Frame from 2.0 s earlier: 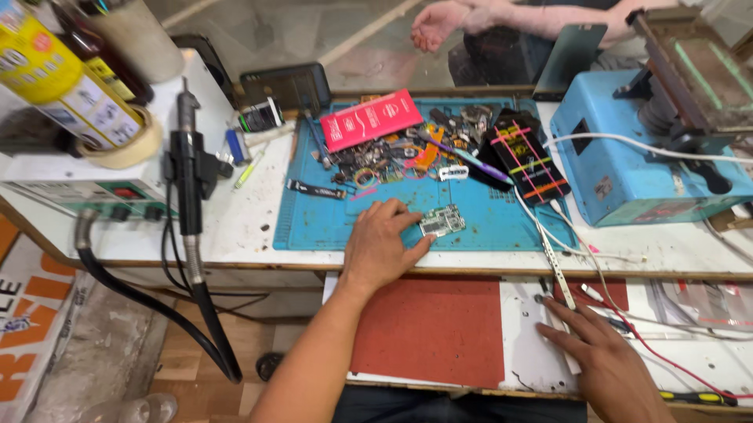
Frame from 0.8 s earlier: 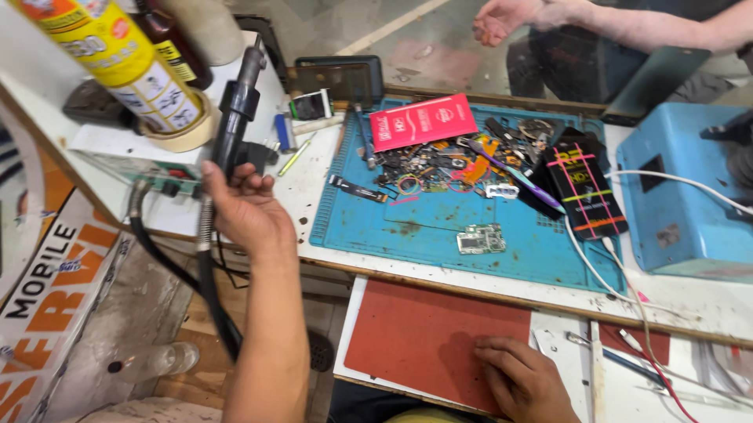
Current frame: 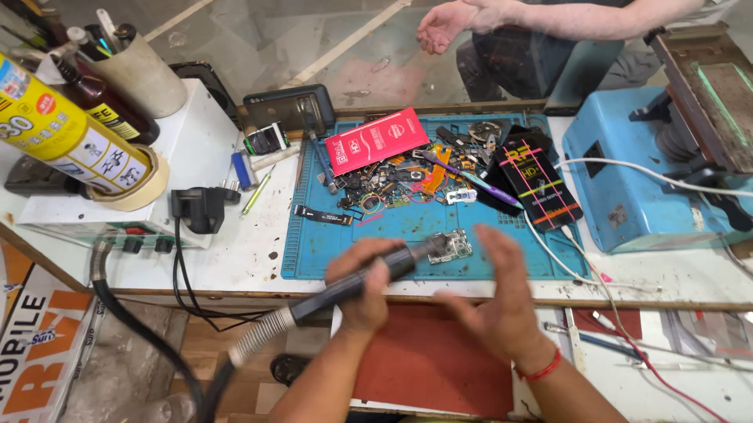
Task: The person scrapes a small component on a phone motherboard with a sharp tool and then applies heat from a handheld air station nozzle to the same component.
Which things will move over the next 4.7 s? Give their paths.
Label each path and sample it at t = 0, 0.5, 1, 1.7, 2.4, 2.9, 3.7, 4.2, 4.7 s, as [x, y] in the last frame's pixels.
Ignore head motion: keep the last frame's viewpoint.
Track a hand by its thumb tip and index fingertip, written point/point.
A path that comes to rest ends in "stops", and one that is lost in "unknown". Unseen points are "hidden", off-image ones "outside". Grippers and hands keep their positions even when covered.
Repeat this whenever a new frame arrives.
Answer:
black hot air gun with hose: [359, 282] [343, 262] [337, 252] [354, 257] [361, 259] [360, 261] [359, 259] [357, 254] [374, 262]
small green phone motherboard: [451, 247] [447, 261] [446, 261] [445, 258] [450, 254] [449, 254] [447, 250] [443, 244] [467, 257]
left hand: [387, 266]/[394, 249] [359, 255]/[376, 250] [361, 246]/[376, 242] [387, 249]/[392, 246] [388, 251]/[391, 246] [387, 246]/[390, 240] [390, 247]/[392, 241] [387, 244]/[389, 240] [385, 230]/[387, 222]
right hand: [440, 295]/[467, 240] [459, 279]/[453, 243] [460, 277]/[451, 243] [458, 274]/[451, 240] [459, 272]/[453, 238] [458, 270]/[455, 234] [456, 266]/[457, 229] [459, 259]/[459, 225] [480, 278]/[475, 239]

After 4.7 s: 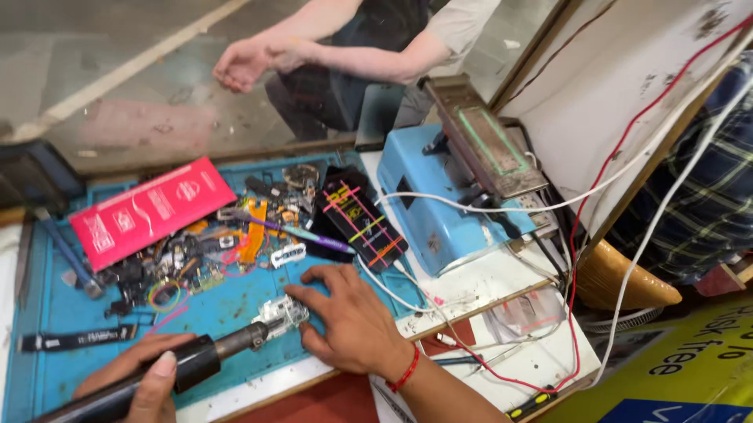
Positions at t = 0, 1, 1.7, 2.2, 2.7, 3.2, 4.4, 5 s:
black hot air gun with hose: [151, 381] [90, 402] [102, 407] [90, 413] [103, 418] outside outside outside
small green phone motherboard: [282, 315] [256, 328] [256, 326] [257, 328] [262, 328] stops
left hand: [165, 324]/[167, 311] [138, 361]/[160, 351] [141, 367]/[158, 357] [142, 374]/[160, 365] [147, 374]/[159, 365] [150, 382]/[159, 367] [138, 383]/[147, 360] [142, 376]/[152, 357]
right hand: [303, 332]/[286, 292] [287, 331]/[261, 297] [282, 333]/[260, 297] [279, 343]/[258, 301] [279, 346]/[259, 305] [290, 337]/[260, 303] [284, 340]/[261, 301] [282, 337]/[263, 293]

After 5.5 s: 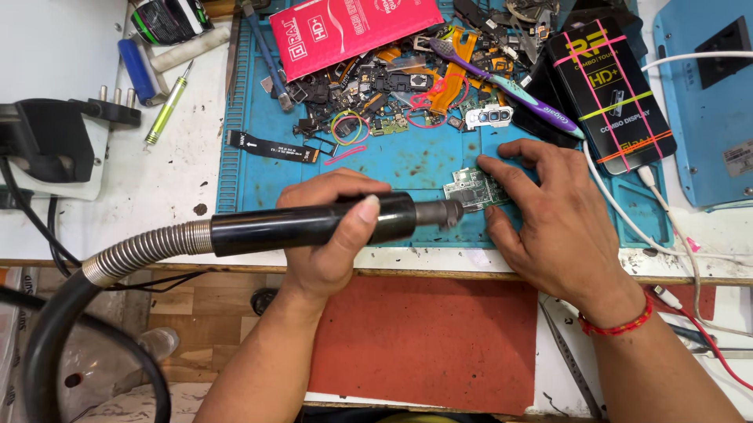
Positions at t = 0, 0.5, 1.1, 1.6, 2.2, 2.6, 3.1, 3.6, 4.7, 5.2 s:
black hot air gun with hose: [325, 224] [335, 218] [331, 211] [340, 218] [344, 217] [324, 216] [336, 237] [334, 226] [333, 239] [337, 236]
left hand: [367, 198]/[375, 184] [377, 192]/[383, 180] [372, 192]/[382, 184] [376, 192]/[381, 182] [378, 192]/[381, 182] [366, 199]/[371, 185] [374, 210]/[373, 192] [376, 210]/[378, 193] [377, 219]/[379, 201] [374, 209]/[374, 191]

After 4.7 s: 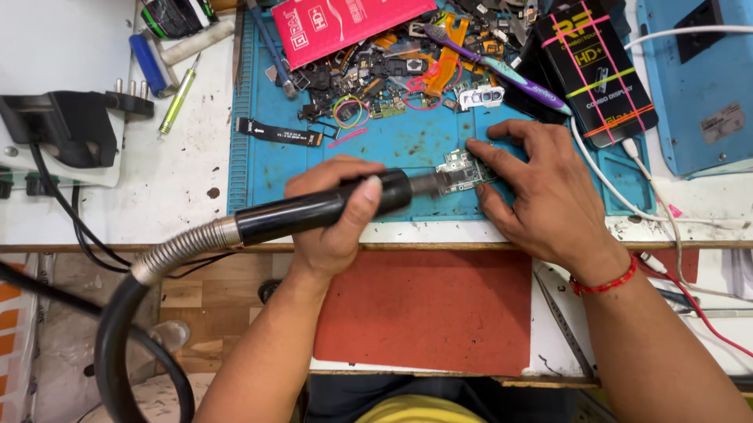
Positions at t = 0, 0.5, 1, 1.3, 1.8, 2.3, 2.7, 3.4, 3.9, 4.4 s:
black hot air gun with hose: [334, 206] [338, 203] [327, 200] [335, 206] [325, 162] [326, 65] [343, 62] [336, 82] stops
small green phone motherboard: [464, 172] [467, 171] [461, 168] [460, 165] [465, 168] [477, 168] stops
left hand: [375, 185]/[377, 170] [372, 175]/[372, 161] [370, 180]/[372, 166] [376, 189]/[379, 172] [370, 138]/[382, 127] [372, 54]/[393, 61] [395, 78]/[407, 75] [395, 106]/[410, 92] [394, 106]/[409, 91] [395, 109]/[407, 98]
right hand: [482, 189]/[471, 145] [481, 187]/[472, 143] [479, 184]/[470, 140] [479, 184]/[471, 140] [480, 190]/[476, 145] [490, 188]/[490, 142] [492, 184]/[493, 139] [495, 185]/[492, 135] [494, 185]/[495, 137] [492, 189]/[496, 142]

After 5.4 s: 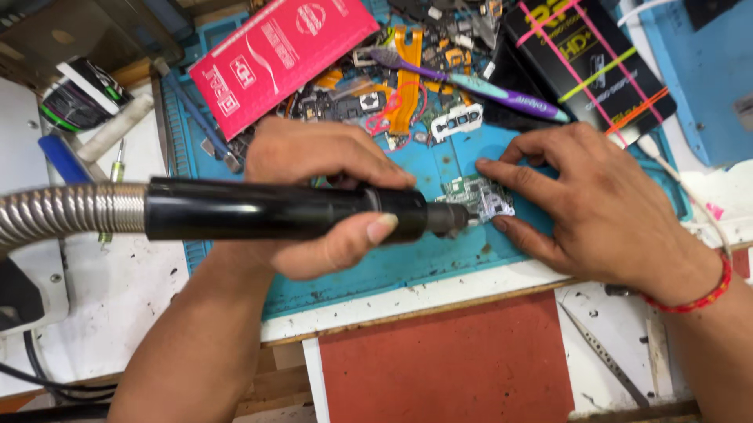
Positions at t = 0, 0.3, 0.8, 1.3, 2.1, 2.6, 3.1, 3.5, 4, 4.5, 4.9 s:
black hot air gun with hose: [300, 213] [297, 204] [294, 216] [307, 224] [299, 222] [308, 221] [292, 208] [297, 208] [278, 212] [309, 268] [286, 248]
left hand: [388, 208]/[392, 169] [385, 207]/[386, 166] [385, 222]/[391, 179] [398, 209]/[395, 172] [398, 220]/[396, 180] [400, 210]/[400, 169] [390, 215]/[387, 173] [393, 215]/[391, 173] [381, 213]/[377, 176] [379, 260]/[376, 225] [335, 233]/[346, 215]

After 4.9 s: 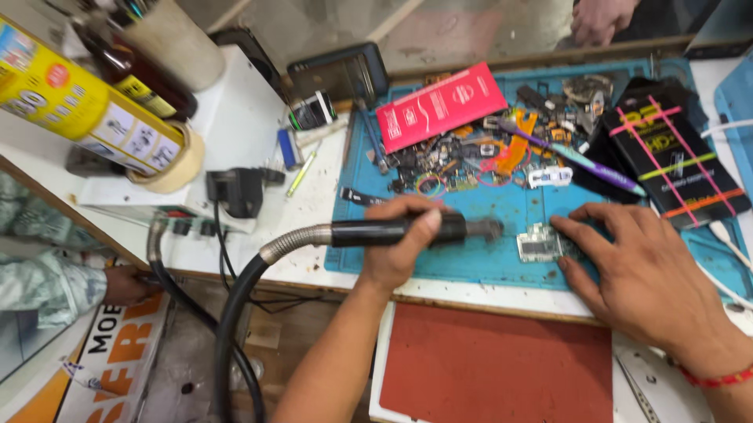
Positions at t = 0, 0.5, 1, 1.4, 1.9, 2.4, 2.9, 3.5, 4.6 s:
black hot air gun with hose: [406, 230] [405, 245] [412, 252] [417, 260] [418, 270] [427, 275] [419, 274] [411, 267] [415, 264]
left hand: [442, 229]/[450, 225] [436, 232]/[444, 233] [450, 247]/[455, 232] [454, 257]/[459, 237] [456, 263]/[459, 248] [458, 259]/[458, 243] [450, 249]/[450, 235] [448, 256]/[451, 247] [453, 255]/[456, 242]

